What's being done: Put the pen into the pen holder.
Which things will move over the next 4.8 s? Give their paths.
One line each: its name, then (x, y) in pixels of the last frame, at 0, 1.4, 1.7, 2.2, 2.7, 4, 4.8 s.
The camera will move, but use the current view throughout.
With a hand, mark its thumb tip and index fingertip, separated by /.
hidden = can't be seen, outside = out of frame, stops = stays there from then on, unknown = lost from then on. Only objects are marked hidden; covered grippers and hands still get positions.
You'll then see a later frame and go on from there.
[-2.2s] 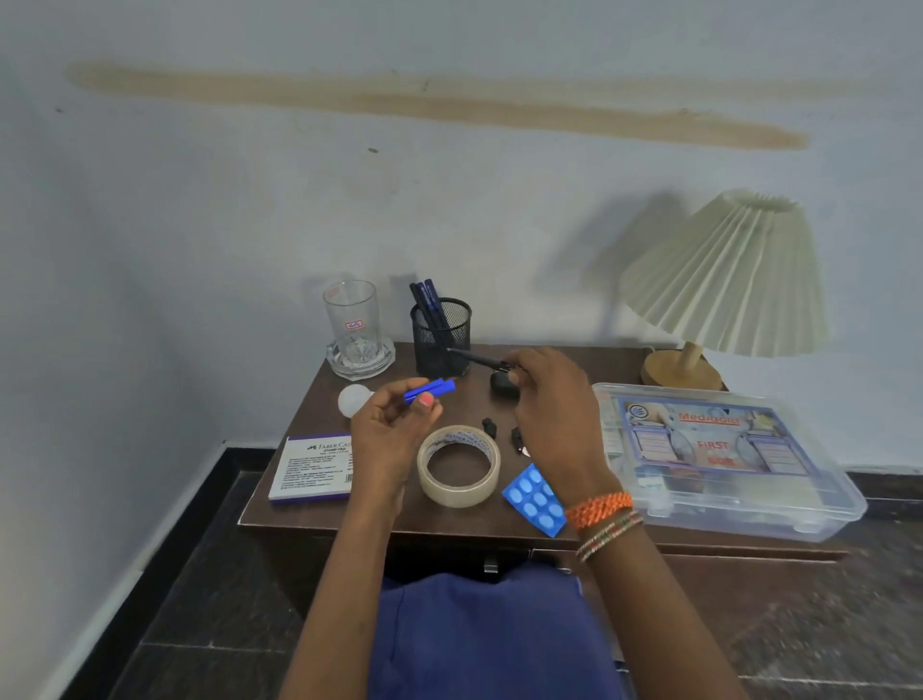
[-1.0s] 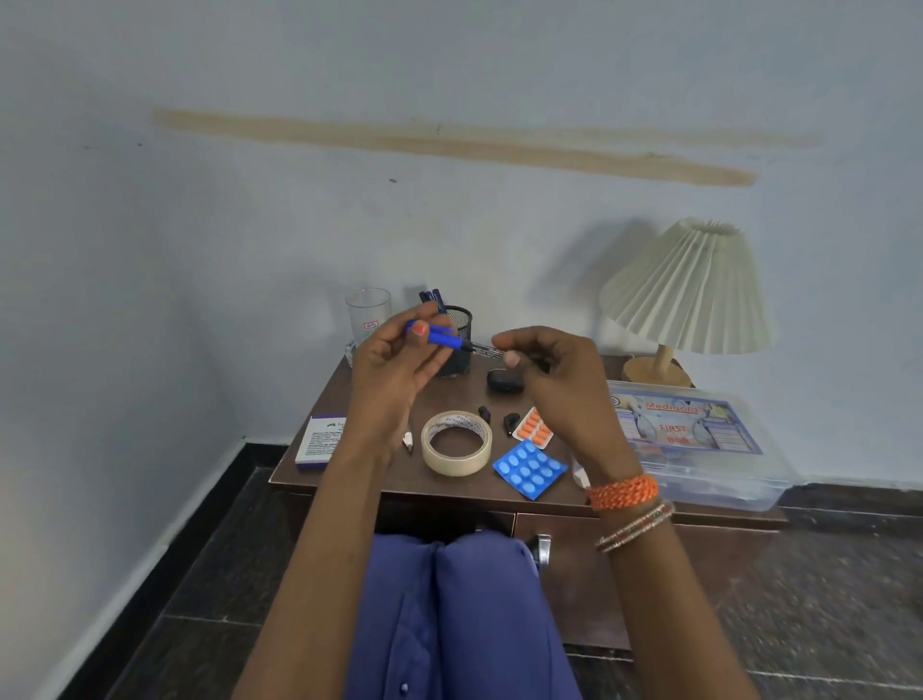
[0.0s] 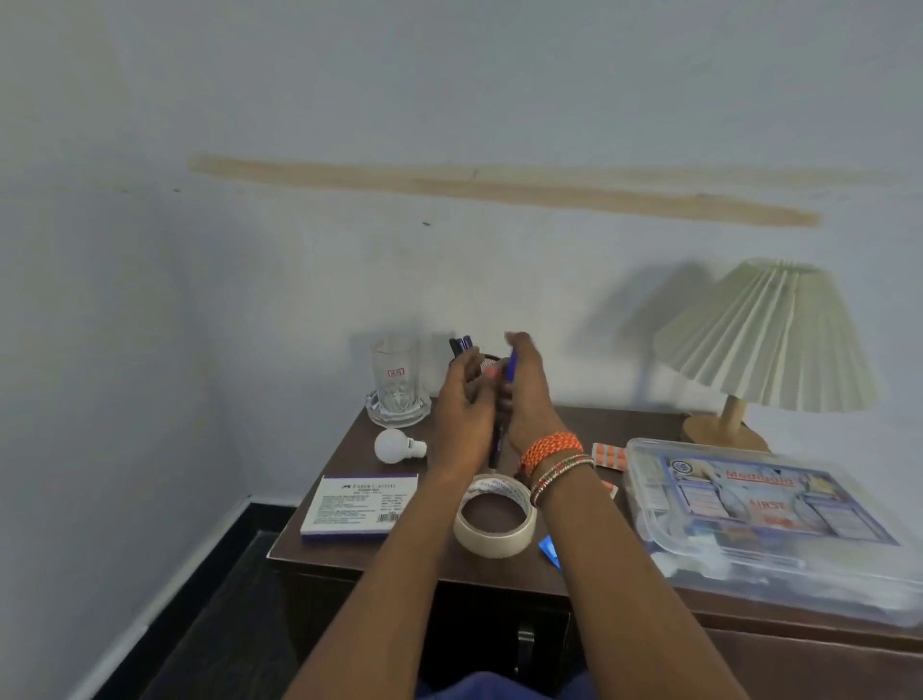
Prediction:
blue pen cap: (512, 364) (538, 374) (521, 377) (541, 339) (518, 327) (488, 348) (488, 348)
dark ballpoint pen: (500, 411) (511, 391) (492, 393) (494, 371) (499, 364) (490, 387) (490, 387)
grey and white pen: (434, 496) (434, 496) (434, 496) (434, 496) (434, 496) (434, 496) (463, 375)
left hand: (487, 367)/(487, 352) (481, 392)/(485, 415) (464, 395)/(467, 417) (464, 397)/(464, 379) (440, 400)/(448, 367) (398, 396)/(398, 402) (440, 414)/(450, 438)
right hand: (500, 337)/(482, 370) (563, 357)/(557, 374) (545, 363)/(535, 371) (530, 346)/(556, 332) (513, 338)/(523, 317) (429, 457)/(455, 444) (466, 368)/(470, 367)

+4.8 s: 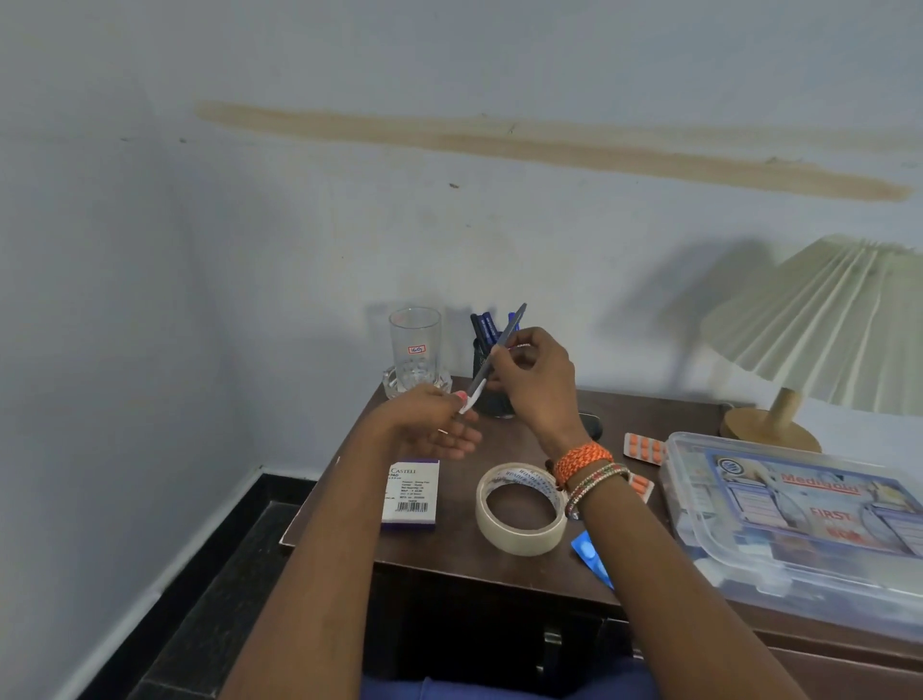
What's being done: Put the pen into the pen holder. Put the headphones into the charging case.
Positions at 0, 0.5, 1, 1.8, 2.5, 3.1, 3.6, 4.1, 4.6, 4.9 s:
grey and white pen: (495, 357) (508, 353) (537, 316) (529, 343) (519, 375) stops
roll of masking tape: (521, 508) (521, 508) (521, 508) (521, 508) (521, 508) (521, 508) (521, 508) (505, 497) (485, 490) (485, 490)
left hand: (465, 397)/(475, 423) (451, 389)/(465, 417) (470, 387)/(475, 387) (469, 370)/(465, 329) (486, 358)/(503, 333) (522, 448)/(524, 429) (503, 476)/(509, 456) (488, 458)/(497, 443) (484, 444)/(498, 425) (506, 431)/(525, 415)
right hand: (496, 348)/(500, 347) (508, 345)/(517, 340) (534, 317)/(596, 266) (484, 341)/(485, 307) (514, 303)/(508, 290) (591, 391)/(579, 386) (547, 473)/(552, 456) (541, 462)/(535, 451) (593, 422)/(573, 416) (595, 421)/(588, 393)

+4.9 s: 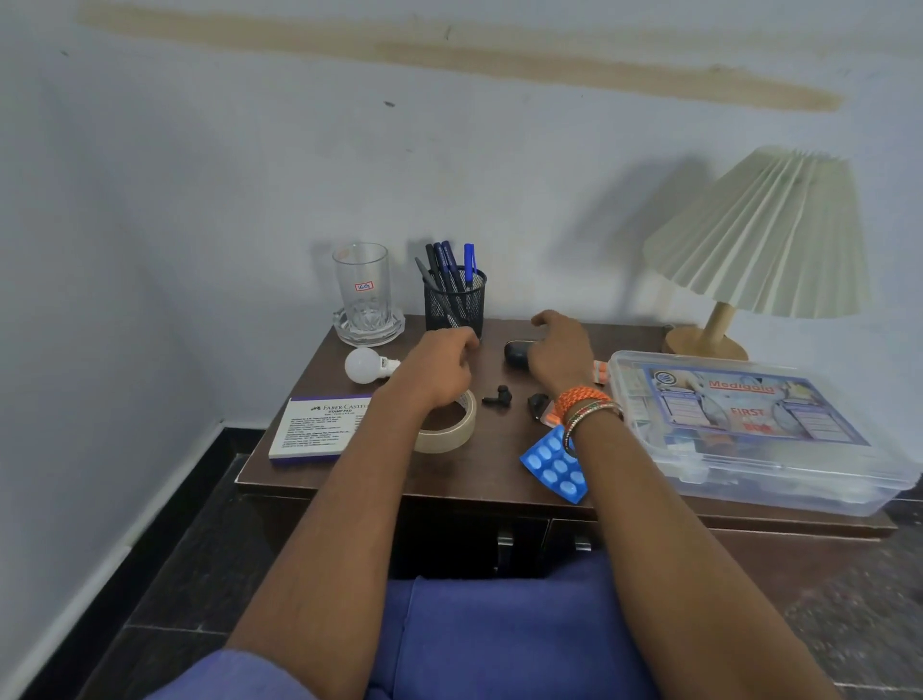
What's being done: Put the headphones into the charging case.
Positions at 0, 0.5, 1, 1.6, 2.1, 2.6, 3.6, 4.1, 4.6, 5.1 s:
black earbud charging case: (521, 355) (517, 355) (514, 266) (480, 302) (490, 308) (484, 318) (477, 332) (483, 331) (479, 329) (478, 318)
black earbud: (538, 406) (538, 406) (538, 406) (538, 406) (538, 406) (538, 406) (512, 305) (478, 306) (489, 312) (496, 302)
left hand: (457, 361)/(476, 345) (457, 361)/(479, 347) (490, 282)/(490, 265) (469, 307)/(473, 286) (477, 308)/(480, 264) (472, 323)/(471, 301) (470, 334)/(465, 322) (477, 331)/(478, 318) (474, 334)/(472, 315) (469, 324)/(466, 299)
right hand: (544, 347)/(538, 321) (522, 353)/(524, 338) (499, 282)/(504, 243) (495, 288)/(491, 280) (511, 264)/(508, 289) (555, 357)/(532, 357) (524, 296)/(517, 294) (492, 300)/(482, 296) (490, 314)/(481, 299) (499, 305)/(498, 288)

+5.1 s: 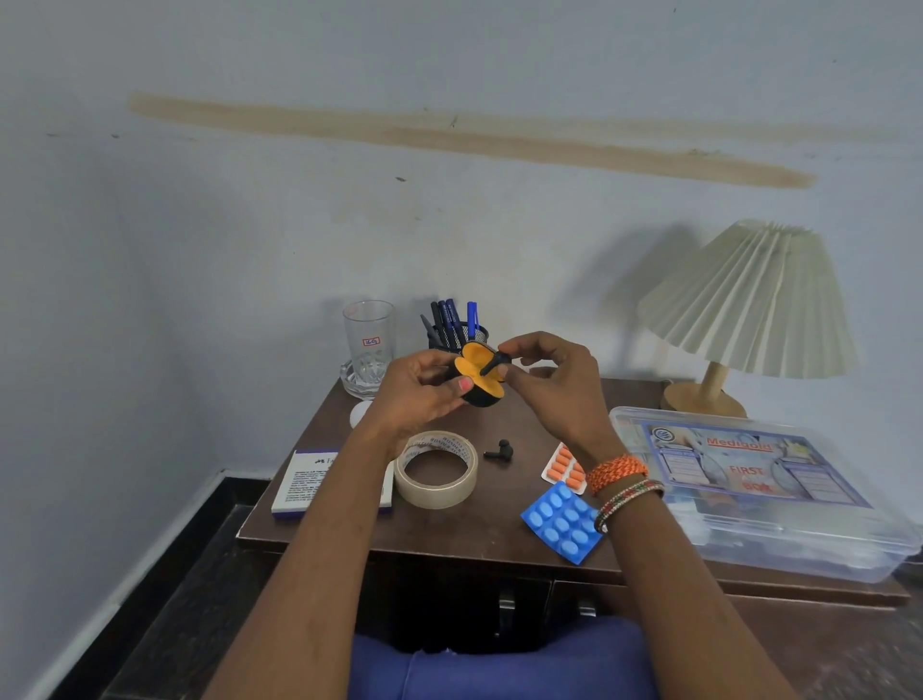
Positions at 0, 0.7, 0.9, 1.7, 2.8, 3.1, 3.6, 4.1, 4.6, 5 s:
black earbud: (496, 361) (491, 361) (489, 359) (478, 367) (490, 389) (494, 386) (500, 381) (506, 376) hidden hidden
black earbud: (500, 452) (500, 452) (500, 452) (499, 454) (495, 361) (482, 366) (476, 370) (480, 363) hidden hidden
left hand: (471, 380)/(468, 356) (466, 370)/(463, 354) (462, 365)/(460, 351) (455, 369)/(445, 356) (473, 385)/(467, 364) (477, 391)/(474, 367) (474, 385)/(475, 365) (477, 379)/(480, 364) (473, 376)/(471, 370) (466, 378)/(459, 378)
right hand: (499, 363)/(499, 347) (501, 364)/(489, 346) (507, 358)/(487, 346) (495, 439)/(511, 441) (503, 363)/(497, 344) (482, 369)/(489, 357) (503, 367)/(484, 352) (517, 350)/(501, 366) (513, 365)/(500, 361) (501, 376)/(490, 364)

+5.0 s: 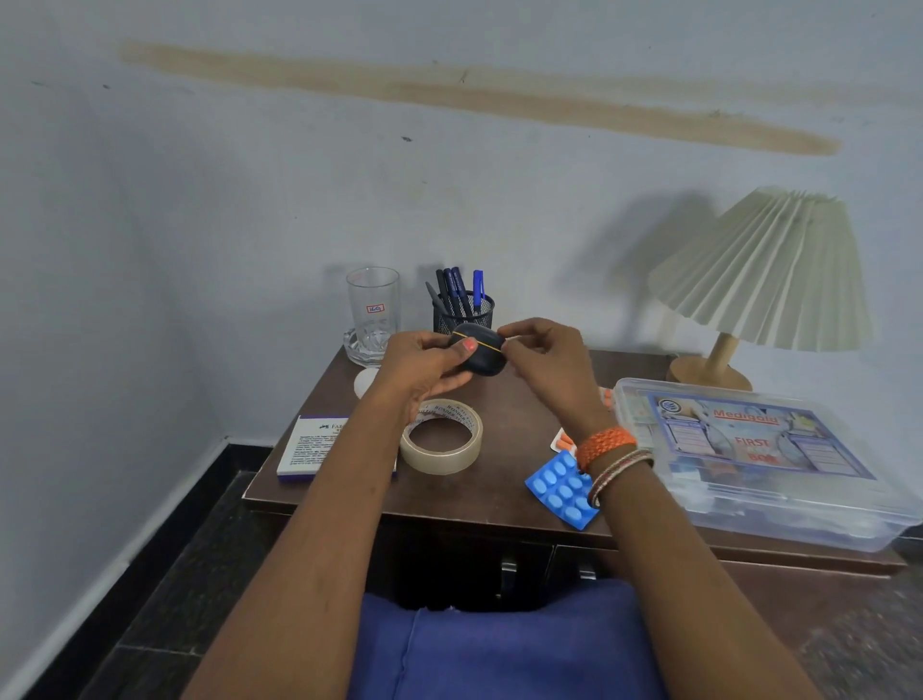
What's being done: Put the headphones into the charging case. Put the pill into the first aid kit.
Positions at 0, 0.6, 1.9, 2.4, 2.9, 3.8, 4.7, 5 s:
black earbud charging case: (480, 349) (511, 345) (518, 354) stops
blue pill blister pack: (565, 489) (565, 489) (565, 489) (565, 489) (565, 489) (523, 457) stops
orange pill blister pack: (565, 440) (565, 440) (565, 440) (565, 440) (565, 440) (522, 414) stops
orange pill blister pack: (607, 397) (607, 397) (607, 397) (607, 397) (595, 399) hidden (577, 395) (574, 397)
left hand: (472, 345)/(465, 345) (452, 336)/(456, 339) (454, 375)/(470, 377) (480, 374)/(502, 372) (556, 456)/(554, 427) (503, 435)/(504, 397) (484, 405)/(501, 380) (543, 411)/(572, 368)
right hand: (508, 344)/(497, 331) (502, 357)/(520, 326) (525, 364)/(523, 330) (563, 321)/(542, 296) (590, 406)/(577, 389) (533, 405)/(534, 394) (522, 395)/(529, 380) (591, 369)/(581, 344)

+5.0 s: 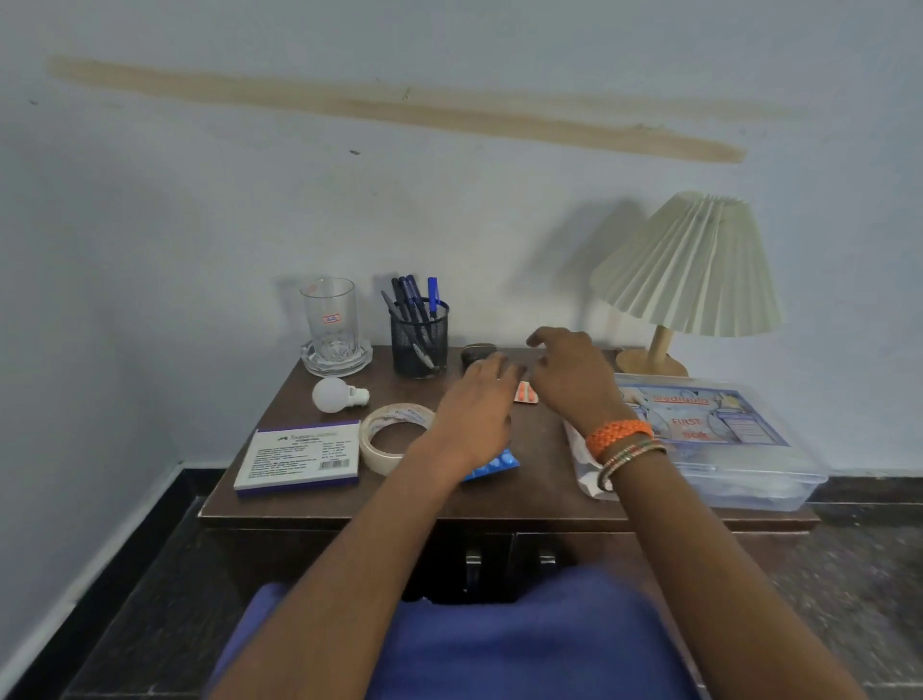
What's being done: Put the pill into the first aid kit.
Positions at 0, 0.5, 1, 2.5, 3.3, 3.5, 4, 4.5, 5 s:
clear plastic first aid box: (698, 437) (667, 438) (650, 434) (642, 465) (627, 452) (624, 455) (616, 464) (615, 466) (627, 459)
left hand: (498, 407)/(523, 365) (653, 471)/(634, 434) (621, 477)/(617, 441) (580, 406)/(581, 387) (580, 347)/(548, 283) (562, 366)/(550, 302) (555, 359)/(557, 298) (537, 347)/(559, 333) (448, 370)/(468, 363)
right hand: (540, 364)/(530, 341) (683, 446)/(666, 415) (710, 481)/(664, 407) (736, 424)/(682, 393) (741, 273)/(696, 263) (747, 275)/(707, 266) (688, 340)/(658, 315) (645, 350)/(626, 324) (477, 336)/(475, 329)

